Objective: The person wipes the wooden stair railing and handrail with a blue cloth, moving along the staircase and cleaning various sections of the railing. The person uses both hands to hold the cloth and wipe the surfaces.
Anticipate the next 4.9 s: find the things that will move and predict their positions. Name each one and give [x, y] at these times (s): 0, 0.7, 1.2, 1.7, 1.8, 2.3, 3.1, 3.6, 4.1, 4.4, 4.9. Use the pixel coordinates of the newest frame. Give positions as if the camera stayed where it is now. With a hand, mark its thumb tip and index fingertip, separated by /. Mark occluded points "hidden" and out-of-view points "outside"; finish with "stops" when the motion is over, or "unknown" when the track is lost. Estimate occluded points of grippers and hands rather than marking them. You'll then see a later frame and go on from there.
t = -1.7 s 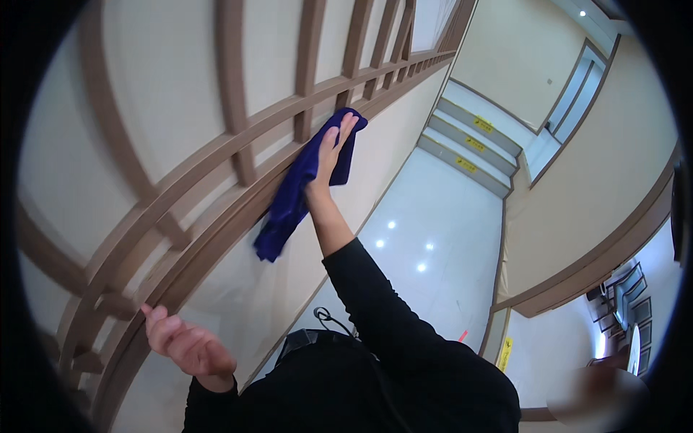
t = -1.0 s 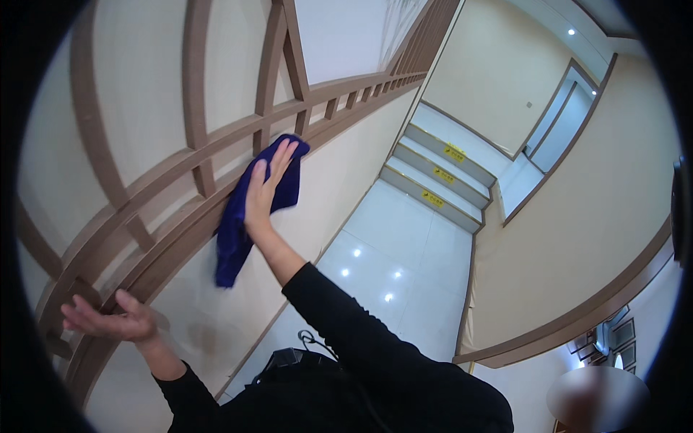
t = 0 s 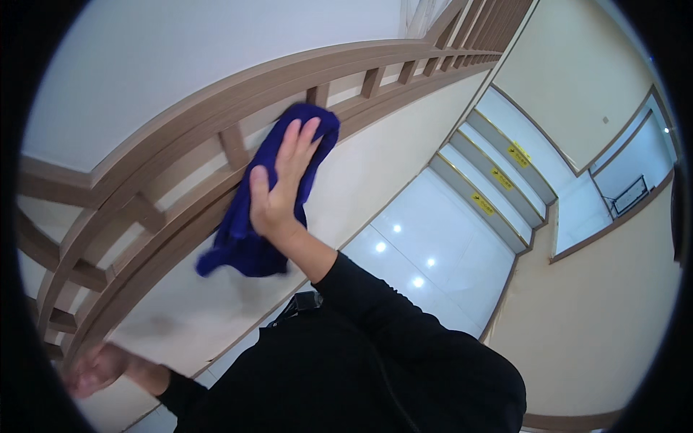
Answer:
blue cloth: [271, 193] [411, 113] [434, 94] [442, 91] [446, 89] [460, 79] [481, 73] [487, 74] [502, 58] [508, 38] [501, 57]
left hand: [97, 359]/[65, 357] [417, 109]/[400, 73] [410, 98]/[393, 66] [397, 88]/[394, 65] [390, 88]/[385, 65] [430, 76]/[432, 64] [474, 58]/[477, 51] unknown
right hand: [258, 162]/[302, 119] [390, 94]/[415, 76] [446, 68]/[458, 67] [439, 76]/[453, 68] [454, 69]/[466, 66] [467, 66]/[472, 67] [484, 61]/[489, 60] [494, 62]/[496, 61] [506, 47]/[508, 44] [513, 25]/[516, 21] [499, 51]/[504, 45]

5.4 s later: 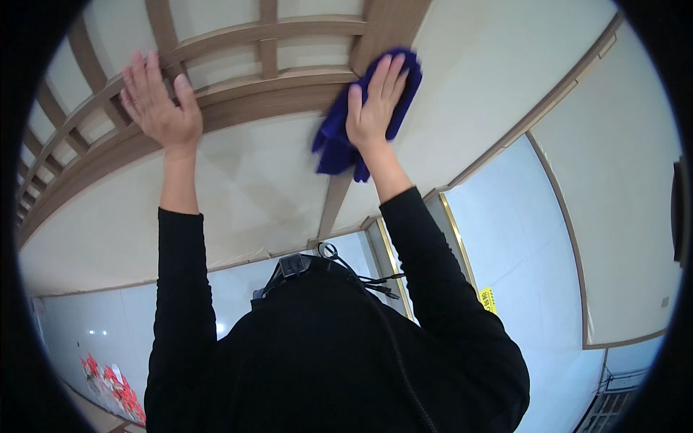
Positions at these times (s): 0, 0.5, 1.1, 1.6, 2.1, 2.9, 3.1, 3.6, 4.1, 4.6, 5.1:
blue cloth: [366, 117] [359, 155] [347, 183] [362, 147] [360, 147] [495, 152] [558, 116] [557, 112] [605, 68] [594, 77] [622, 51]
left hand: [182, 73]/[156, 49] [187, 71]/[161, 47] [191, 77]/[164, 50] [188, 81]/[161, 53] [213, 105]/[179, 73] [404, 36]/outside [396, 39]/[379, 3] [395, 41]/[375, 3] [378, 49]/[347, 19] [384, 45]/[335, 23] [351, 64]/[307, 44]
right hand: [349, 87]/[384, 57] [337, 147]/[356, 122] [334, 175]/[362, 159] [346, 122]/[379, 103] [366, 126]/[392, 101] [521, 136]/[524, 133] [574, 106]/[577, 106] [556, 95]/[573, 101] [605, 43]/[624, 52] [585, 66]/[598, 59] unknown

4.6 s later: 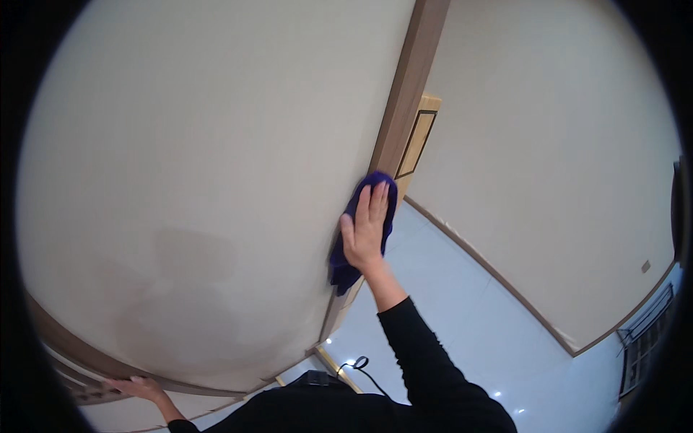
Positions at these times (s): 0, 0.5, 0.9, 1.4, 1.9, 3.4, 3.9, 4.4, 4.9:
blue cloth: [362, 229] [401, 135] [348, 277] [372, 201] [391, 204] [391, 155] [394, 194] [384, 185] [349, 200]
left hand: [130, 376]/[108, 380] [133, 373]/[111, 376] [133, 377]/[111, 378] [307, 300]/[276, 270] [392, 161]/[370, 120] [389, 196]/[374, 159] [366, 194]/[348, 158] [392, 130]/[359, 117] [343, 166]/[311, 147]
right hand: [345, 216]/[365, 186] [400, 29]/outside [331, 267]/[349, 249] [355, 173]/[381, 136] [376, 188]/[393, 162] [380, 101]/[367, 110] [372, 180]/[361, 171] [358, 171]/[334, 162] [312, 170]/[288, 151]

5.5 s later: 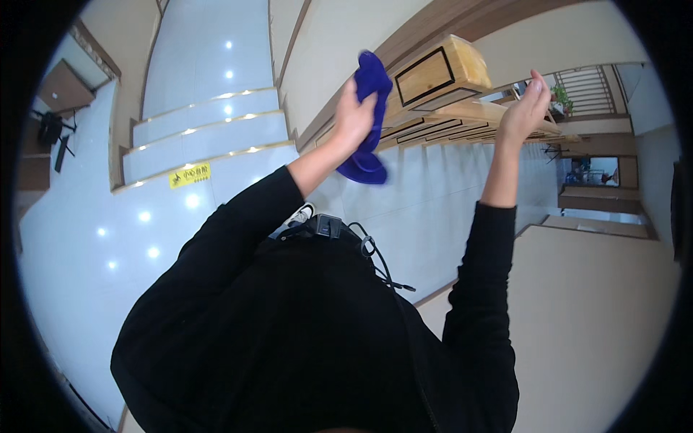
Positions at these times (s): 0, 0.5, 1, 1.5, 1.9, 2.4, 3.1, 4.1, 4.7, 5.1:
blue cloth: [369, 117] [342, 111] [398, 90] [359, 79] [341, 130] [428, 29] [453, 22] [437, 23] [424, 58] [451, 178]
left hand: [383, 97]/[377, 82] [363, 102]/[352, 100] [450, 78]/[436, 61] [384, 74]/[371, 68] [353, 126]/[343, 125] [457, 49]/[460, 32] [470, 52]/[485, 47] outside [467, 48]/[458, 26] [476, 170]/[463, 163]
right hand: [533, 80]/[528, 70] [493, 45]/[484, 38] [494, 54]/[482, 48] [506, 63]/[490, 51] [506, 61]/[488, 48] [480, 59]/[470, 52] [478, 62]/[471, 59] [488, 59]/[482, 55] [475, 137]/[462, 124] [481, 171]/[475, 150]

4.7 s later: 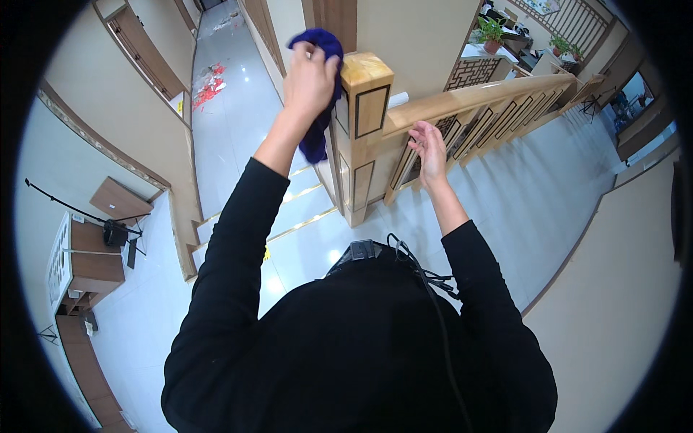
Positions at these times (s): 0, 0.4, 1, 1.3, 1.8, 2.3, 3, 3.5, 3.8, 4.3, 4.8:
blue cloth: [318, 92] [426, 176] [465, 90] [439, 120] [414, 110] [449, 109] [424, 121] [408, 119] [434, 111] [446, 109] [488, 99]
silvery white roll: [397, 100] [397, 100] [402, 99] [401, 97] [427, 95] [353, 51] [345, 52] stops
left hand: [341, 61]/[328, 50] [443, 155]/[436, 156] [391, 114]/[387, 105] [394, 109]/[390, 102] [420, 118]/[418, 95] [353, 58]/[343, 42] [351, 62]/[336, 43] [350, 133]/[338, 125] [356, 145]/[345, 136] [413, 147]/[404, 135] [422, 112]/[409, 98]
right hand: [429, 125]/[417, 121] [451, 153]/[443, 138] [466, 74]/[475, 67] [440, 102]/[444, 94] [375, 124]/[373, 114] [445, 104]/[444, 93] [431, 129]/[417, 128] [400, 127]/[390, 120] [424, 95]/[426, 95] [427, 109]/[431, 98] [482, 87]/[489, 82]

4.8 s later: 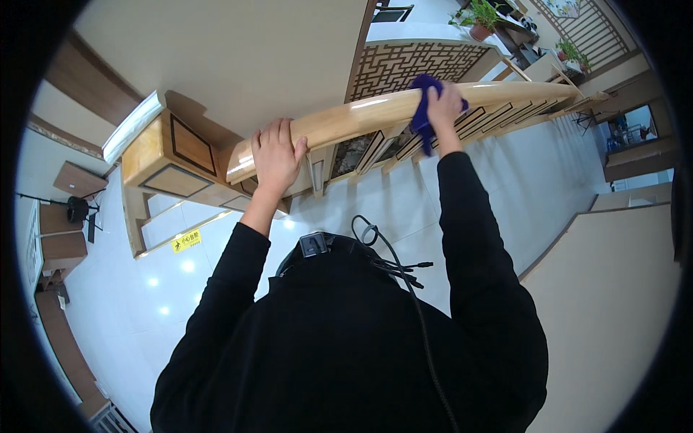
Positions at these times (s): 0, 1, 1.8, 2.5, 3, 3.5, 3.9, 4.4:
blue cloth: [432, 108] [463, 98] [472, 93] [452, 92] [427, 98] [350, 13] [360, 5] hidden
left hand: [302, 139]/[286, 120] [295, 143]/[280, 123] [304, 118]/[290, 118] [304, 117]/[290, 117] [308, 118]/[295, 119] [304, 124]/[293, 124] [301, 121]/[290, 122] unknown
right hand: [425, 91]/[439, 84] [455, 89]/[476, 97] [431, 78]/[432, 81] [406, 83]/[411, 86] [402, 65]/[404, 69] outside outside unknown

